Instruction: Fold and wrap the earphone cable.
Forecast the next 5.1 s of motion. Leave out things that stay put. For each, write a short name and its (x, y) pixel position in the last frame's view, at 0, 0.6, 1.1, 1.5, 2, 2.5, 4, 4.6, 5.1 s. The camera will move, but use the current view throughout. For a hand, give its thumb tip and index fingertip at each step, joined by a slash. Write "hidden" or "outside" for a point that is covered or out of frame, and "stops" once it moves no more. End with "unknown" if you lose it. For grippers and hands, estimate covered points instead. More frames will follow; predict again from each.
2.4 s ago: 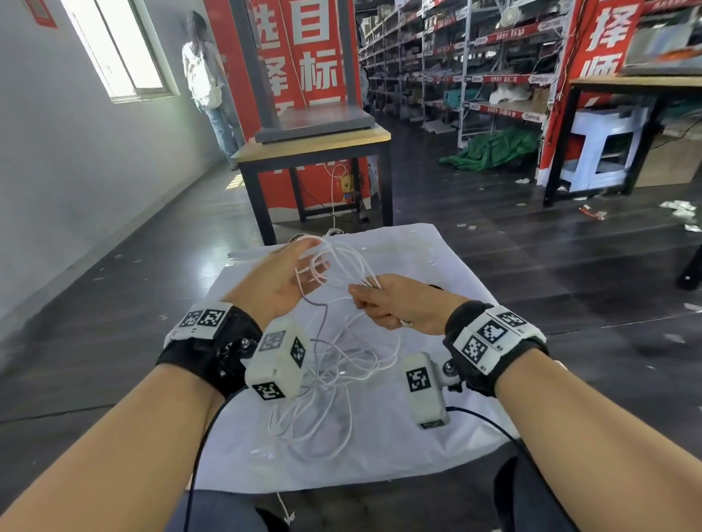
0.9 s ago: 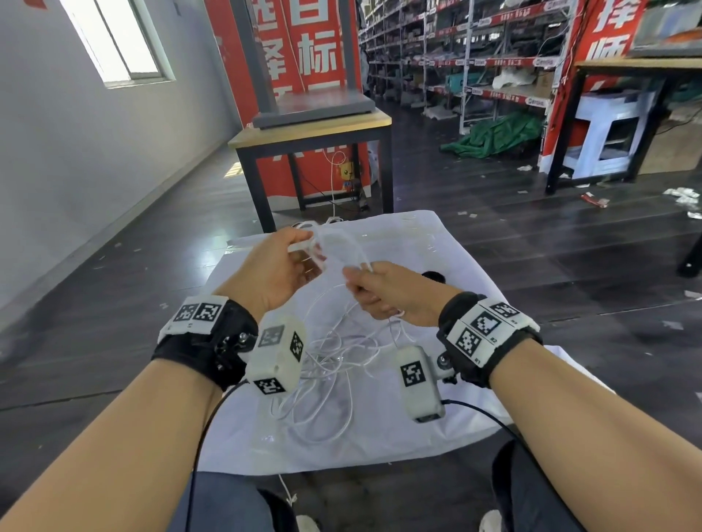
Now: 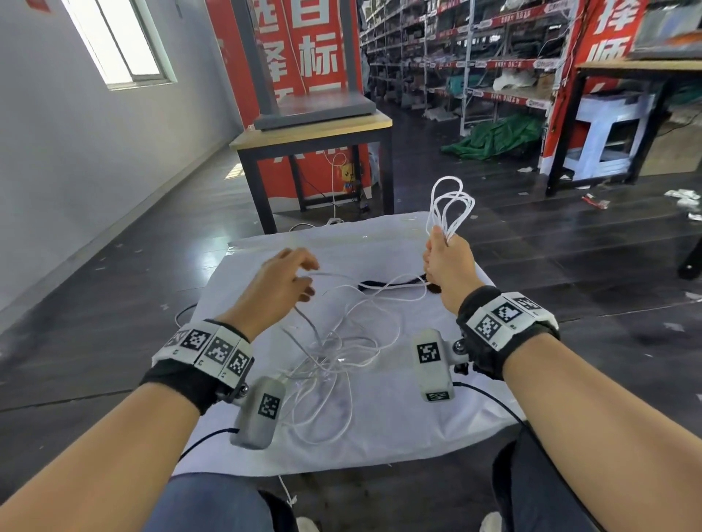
white earphone cable: (444, 223) (414, 244) (375, 279) (361, 281) (353, 283) (356, 264) (335, 287) (348, 258) (338, 259)
left hand: (310, 276)/(318, 271) (335, 249)/(347, 257) (321, 225)/(335, 233) (321, 243)/(332, 253) (319, 251)/(331, 260) (333, 260)/(341, 264) (317, 233)/(325, 235) (306, 193)/(322, 197) (306, 213)/(317, 206)
right hand: (434, 227)/(431, 247) (408, 252)/(407, 268) (372, 283)/(385, 305) (363, 281)/(379, 301) (360, 275)/(375, 302) (369, 265)/(373, 296) (341, 279)/(338, 307) (340, 259)/(347, 279) (342, 258)/(342, 280)

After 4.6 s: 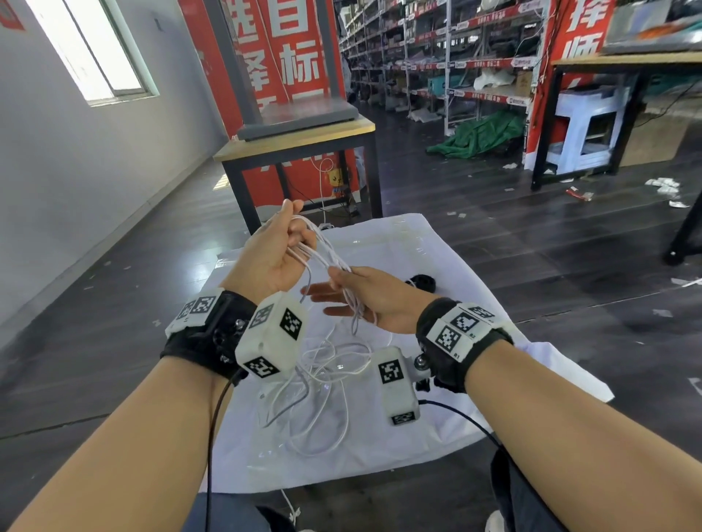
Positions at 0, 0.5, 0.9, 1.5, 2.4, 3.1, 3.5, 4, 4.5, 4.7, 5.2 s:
white earphone cable: (335, 267) (325, 268) (314, 282) (328, 285) (395, 233) (337, 285) (326, 288) (330, 280) (329, 258) (331, 257) (353, 236)
left hand: (290, 204)/(305, 207) (291, 224)/(301, 216) (288, 252)/(295, 239) (293, 248)/(304, 239) (368, 358)/(386, 356) (315, 253)/(320, 251) (308, 262)/(312, 256) (293, 257)/(301, 264) (302, 225)/(311, 225) (309, 222)/(317, 222) (342, 287)/(344, 295)
right hand: (327, 268)/(335, 288) (329, 267)/(330, 289) (315, 291)/(333, 311) (332, 290)/(342, 313) (393, 244)/(391, 268) (342, 290)/(352, 312) (330, 291)/(355, 312) (339, 281)/(353, 304) (333, 265)/(343, 295) (332, 262)/(335, 294) (358, 243)/(360, 272)

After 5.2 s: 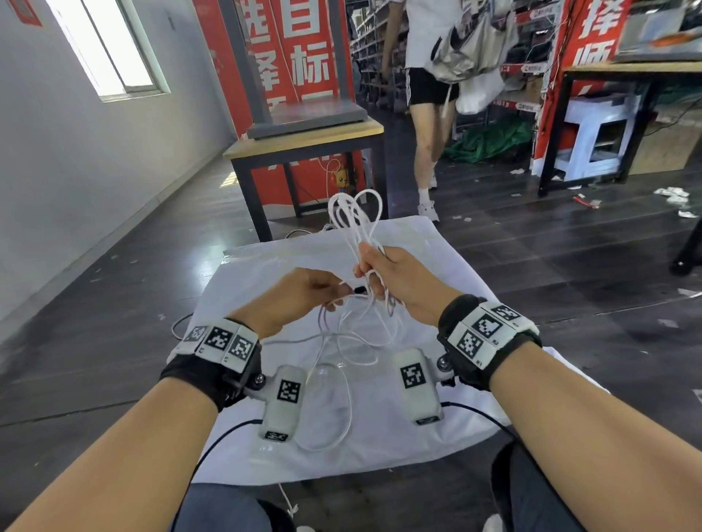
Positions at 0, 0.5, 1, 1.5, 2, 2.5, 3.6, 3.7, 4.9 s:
white earphone cable: (360, 235) (435, 217) (381, 217) (434, 217) (443, 230) (418, 233) (415, 243) (410, 250) (349, 290)
left hand: (347, 285)/(349, 292) (219, 263)/(227, 259) (344, 289)/(355, 265) (301, 278)/(315, 294) (306, 291)/(309, 300) (312, 315)/(320, 323) (341, 282)/(349, 289) (324, 262)/(334, 267) (339, 287)/(342, 268)
right hand: (364, 242)/(365, 270) (430, 222)/(420, 249) (383, 223)/(378, 250) (432, 222)/(424, 249) (437, 236)/(428, 261) (417, 235)/(408, 265) (420, 247)/(413, 274) (412, 254)/(406, 277) (354, 283)/(364, 303)

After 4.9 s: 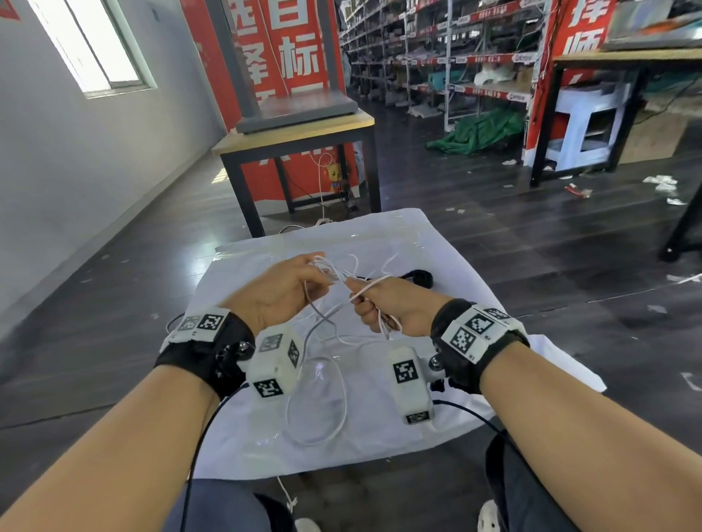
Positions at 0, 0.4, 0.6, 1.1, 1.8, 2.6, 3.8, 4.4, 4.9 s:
white earphone cable: (341, 283) (337, 288) (336, 289) (330, 287) (333, 302) (335, 292) (317, 245) (316, 233) (291, 233)
left hand: (331, 281)/(334, 262) (328, 262)/(334, 259) (318, 285)/(328, 259) (305, 247)/(306, 257) (329, 279)/(321, 274) (313, 246)/(318, 251) (321, 180)/(315, 202) (293, 208)/(297, 221) (264, 186)/(274, 204)
right hand: (346, 276)/(356, 295) (335, 295)/(348, 310) (333, 299)/(346, 320) (340, 279)/(339, 308) (334, 304)/(340, 335) (338, 294)/(337, 309) (312, 242)/(312, 228) (350, 249)/(340, 257) (321, 239)/(315, 271)

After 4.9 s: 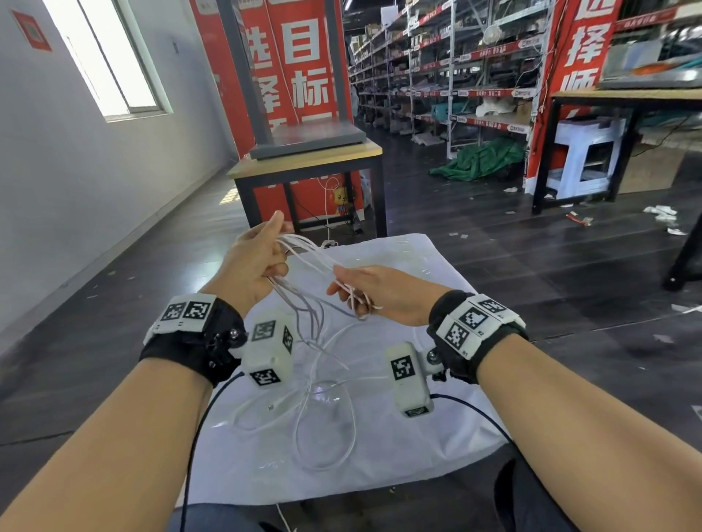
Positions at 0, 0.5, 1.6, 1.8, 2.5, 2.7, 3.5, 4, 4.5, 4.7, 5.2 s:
white earphone cable: (307, 258) (313, 267) (341, 251) (336, 251) (335, 250) (337, 246) (339, 257) (343, 266) (345, 269) (349, 274) (351, 266)
left hand: (283, 214)/(292, 230) (293, 226)/(300, 242) (333, 222)/(340, 244) (324, 211)/(336, 233) (305, 208)/(329, 228) (331, 222)/(347, 233) (336, 266)/(348, 266) (337, 251)/(347, 239) (336, 254)/(348, 234) (335, 247)/(346, 222) (320, 239)/(327, 223)
right hand: (337, 265)/(329, 295) (353, 291)/(341, 300) (359, 264)/(346, 270) (342, 273)/(335, 281) (324, 276)/(337, 285) (352, 251)/(346, 269) (367, 258)/(357, 273) (335, 293)/(340, 288) (336, 281)/(344, 296) (332, 288)/(336, 296) (340, 274)/(344, 288)

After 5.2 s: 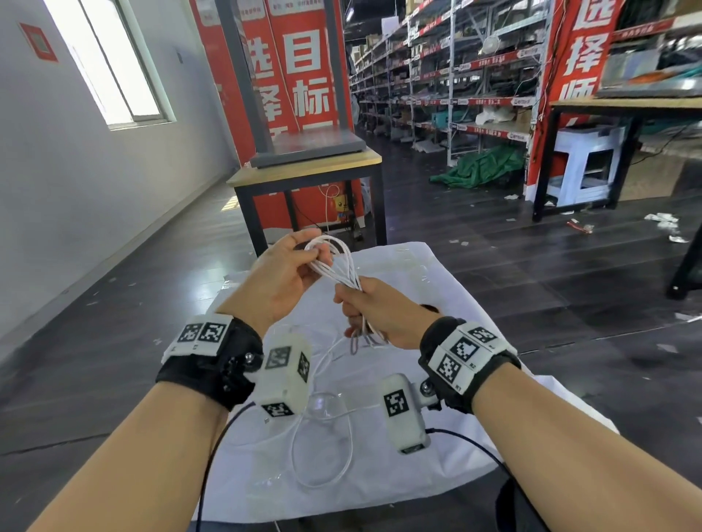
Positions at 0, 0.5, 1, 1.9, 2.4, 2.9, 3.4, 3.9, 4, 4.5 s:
white earphone cable: (348, 276) (418, 241) (456, 237) (347, 298) (347, 288) (378, 253) (428, 233) (395, 264) (398, 261) (425, 267)
left hand: (317, 249)/(324, 233) (371, 329)/(379, 300) (348, 341)/(348, 359) (304, 259)/(312, 264) (314, 235)/(322, 239) (322, 268)/(329, 267) (298, 322)/(306, 331) (249, 235)/(249, 219) (248, 217)/(241, 207) (248, 322)/(246, 307)
right hand: (337, 284)/(340, 299) (402, 241)/(395, 255) (443, 240)/(433, 253) (334, 312)/(343, 330) (332, 296)/(325, 309) (363, 259)/(365, 277) (414, 244)/(409, 257) (391, 273)/(389, 291) (396, 269)/(393, 286) (417, 275)/(414, 292)

